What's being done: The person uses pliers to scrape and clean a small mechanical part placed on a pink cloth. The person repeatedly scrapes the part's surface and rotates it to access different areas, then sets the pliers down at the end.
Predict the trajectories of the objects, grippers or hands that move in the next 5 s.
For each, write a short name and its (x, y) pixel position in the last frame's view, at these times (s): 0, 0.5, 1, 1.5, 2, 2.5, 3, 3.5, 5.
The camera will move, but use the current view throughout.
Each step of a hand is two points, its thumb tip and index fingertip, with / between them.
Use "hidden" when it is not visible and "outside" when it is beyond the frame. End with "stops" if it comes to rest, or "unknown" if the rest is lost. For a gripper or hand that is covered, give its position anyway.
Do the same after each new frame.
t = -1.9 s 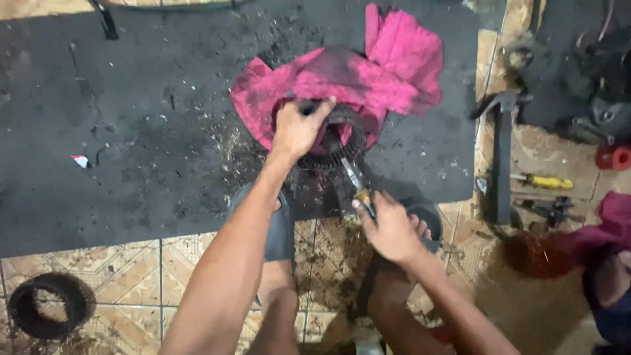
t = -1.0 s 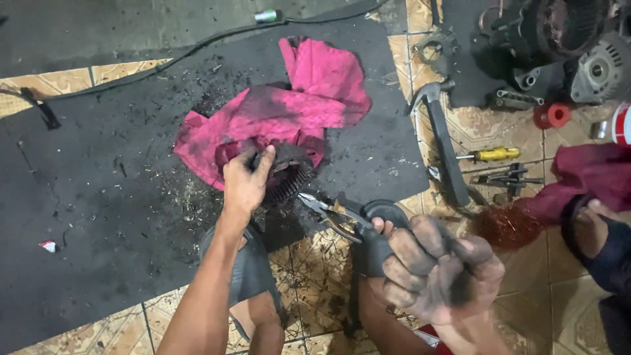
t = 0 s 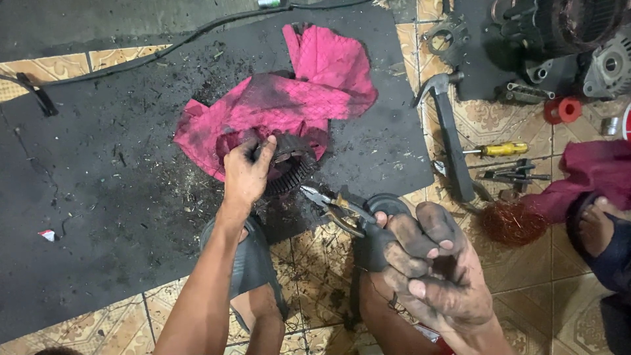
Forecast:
yellow and black handled pliers: (334, 207) (334, 207) (333, 207) (386, 170) (322, 107) (377, 211) (375, 166) (386, 169) (336, 217)
dark slotted metal stator ring: (284, 164) (284, 164) (279, 166) (228, 217) (253, 261) (250, 222) (287, 178) (293, 182) (287, 173)
stained pink cloth: (281, 102) (281, 102) (281, 102) (281, 102) (280, 114) (304, 171) (296, 169) stops
left hand: (272, 138)/(254, 165) (272, 137)/(254, 164) (264, 145)/(262, 164) (179, 194)/(198, 221) (207, 244)/(225, 224) (202, 190)/(218, 209) (268, 145)/(277, 154) (292, 151)/(290, 167) (274, 144)/(278, 155)
right hand: (415, 293)/(449, 251) (436, 239)/(450, 234) (339, 234)/(356, 198) (373, 179)/(378, 186) (331, 137)/(333, 129) (387, 231)/(384, 212) (377, 171)/(375, 163) (381, 175)/(381, 177) (337, 238)/(343, 216)

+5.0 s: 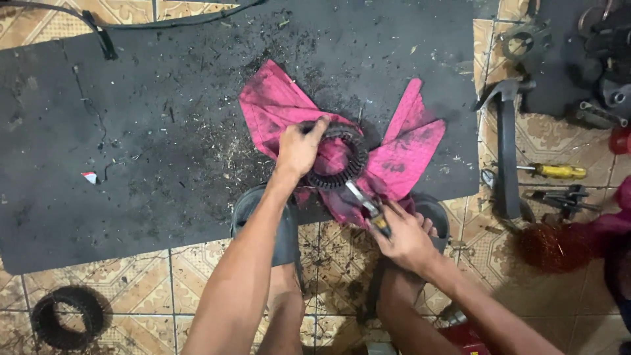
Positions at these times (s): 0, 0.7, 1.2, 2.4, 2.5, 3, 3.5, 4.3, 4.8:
yellow and black handled pliers: (371, 209) (369, 207) (387, 206) (439, 233) (435, 221) (396, 206) (377, 194) (381, 208) (384, 210)
dark slotted metal stator ring: (333, 156) (352, 159) (348, 161) (348, 158) (347, 161) (349, 158) (352, 157) (369, 154) (365, 152)
left hand: (327, 124)/(326, 137) (362, 136)/(350, 151) (359, 137)/(348, 150) (360, 131)/(349, 143) (359, 128)/(348, 146) (363, 134)/(349, 150) (366, 129)/(356, 149) (388, 136)/(368, 143) (389, 138)/(370, 146)
right hand: (369, 230)/(377, 209) (360, 228)/(367, 224) (402, 217)/(400, 212) (449, 261)/(461, 269) (435, 243)/(426, 243) (396, 233)/(404, 236) (385, 215)/(392, 203) (362, 222)/(370, 225) (391, 201)/(390, 212)

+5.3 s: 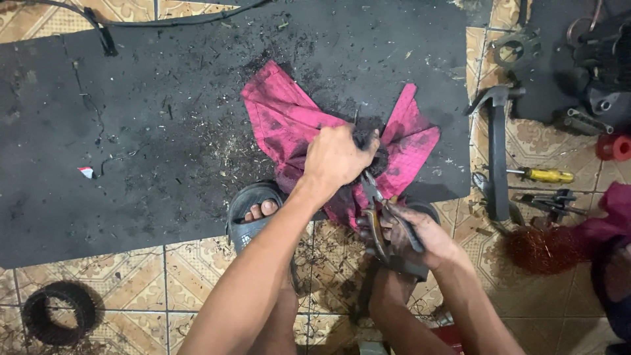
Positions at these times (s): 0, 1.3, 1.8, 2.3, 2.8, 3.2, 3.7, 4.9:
yellow and black handled pliers: (381, 210) (398, 210) (389, 208) (368, 197) (379, 205) (376, 203) (361, 244) (379, 243)
dark slotted metal stator ring: (359, 154) (347, 156) (349, 158) (353, 157) (349, 158) (353, 157) (342, 158) (328, 150)
left hand: (378, 140)/(359, 147) (358, 138)/(348, 144) (363, 141)/(349, 147) (368, 139)/(355, 143) (367, 143)/(352, 151) (370, 145)/(354, 152) (347, 125)/(338, 145) (275, 168)/(250, 151)
right hand: (393, 205)/(393, 218) (400, 239)/(403, 235) (386, 224)/(396, 240) (363, 218)/(378, 212) (389, 205)/(391, 216) (376, 190)/(384, 211) (355, 266)/(359, 244) (374, 264)/(386, 260)

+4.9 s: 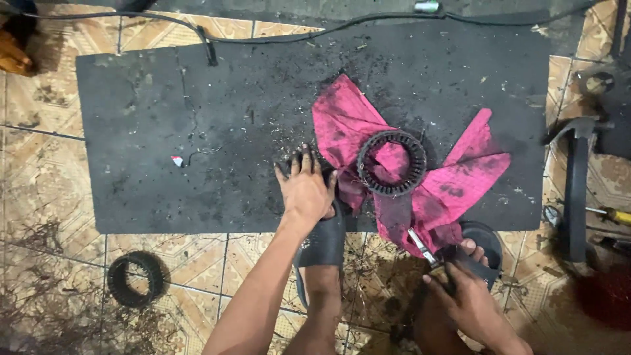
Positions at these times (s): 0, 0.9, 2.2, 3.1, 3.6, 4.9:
yellow and black handled pliers: (434, 261) (451, 241) (436, 217) (434, 205) (430, 215) (427, 202)
dark slotted metal stator ring: (391, 163) (389, 162) (401, 159) (423, 153) (421, 159) (425, 166)
left hand: (339, 173)/(317, 156) (395, 156)/(362, 131) (416, 146)/(408, 131) (445, 150)/(434, 127) (447, 160)/(434, 136) (444, 158)/(446, 147)
right hand: (427, 282)/(439, 280) (452, 250)/(439, 254) (440, 215)/(437, 233) (418, 211)/(418, 226) (445, 210)/(443, 231) (418, 203)/(430, 223)

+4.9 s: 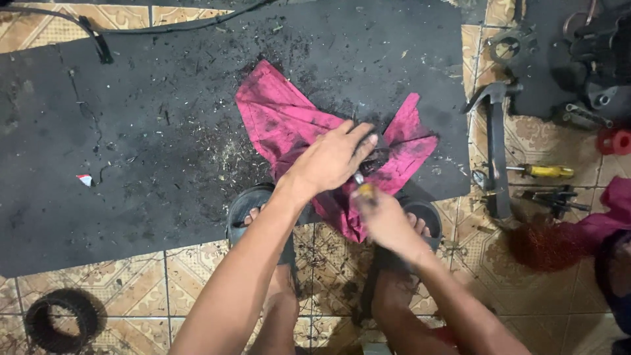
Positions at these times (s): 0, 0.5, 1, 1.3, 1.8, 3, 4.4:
yellow and black handled pliers: (364, 189) (376, 218) (375, 207) (370, 202) (366, 192) (366, 215) (351, 196)
dark slotted metal stator ring: (357, 154) (355, 161) (356, 156) (355, 153) (352, 152) (326, 151) (329, 151)
left hand: (372, 144)/(374, 132) (366, 157)/(368, 140) (383, 152)/(359, 124) (366, 129)/(360, 132) (368, 136)/(364, 137) (344, 140)/(336, 139) (344, 141)/(334, 146)
right hand: (356, 192)/(369, 211) (394, 234)/(403, 224) (388, 202)/(390, 219) (388, 199)/(389, 217) (364, 185)/(359, 203) (375, 214)/(372, 220) (358, 188)/(363, 203)

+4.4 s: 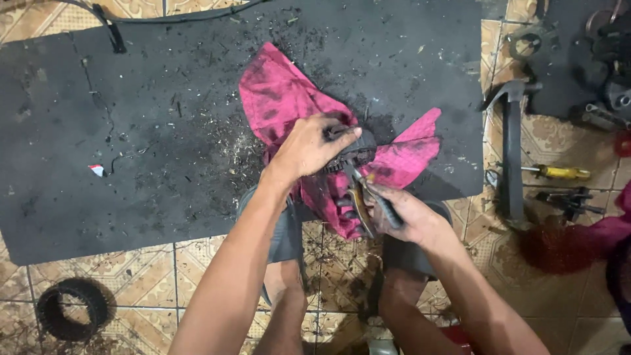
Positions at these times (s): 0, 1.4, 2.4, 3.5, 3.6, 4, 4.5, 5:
yellow and black handled pliers: (362, 192) (378, 201) (378, 195) (367, 187) (370, 180) (370, 187) (371, 190) (362, 187)
right hand: (370, 184)/(375, 200) (374, 206)/(373, 213) (374, 216)/(382, 212) (367, 209)/(375, 200) (367, 188)/(370, 202) (367, 192)/(370, 203) (370, 212)/(381, 198) (365, 167)/(365, 181)

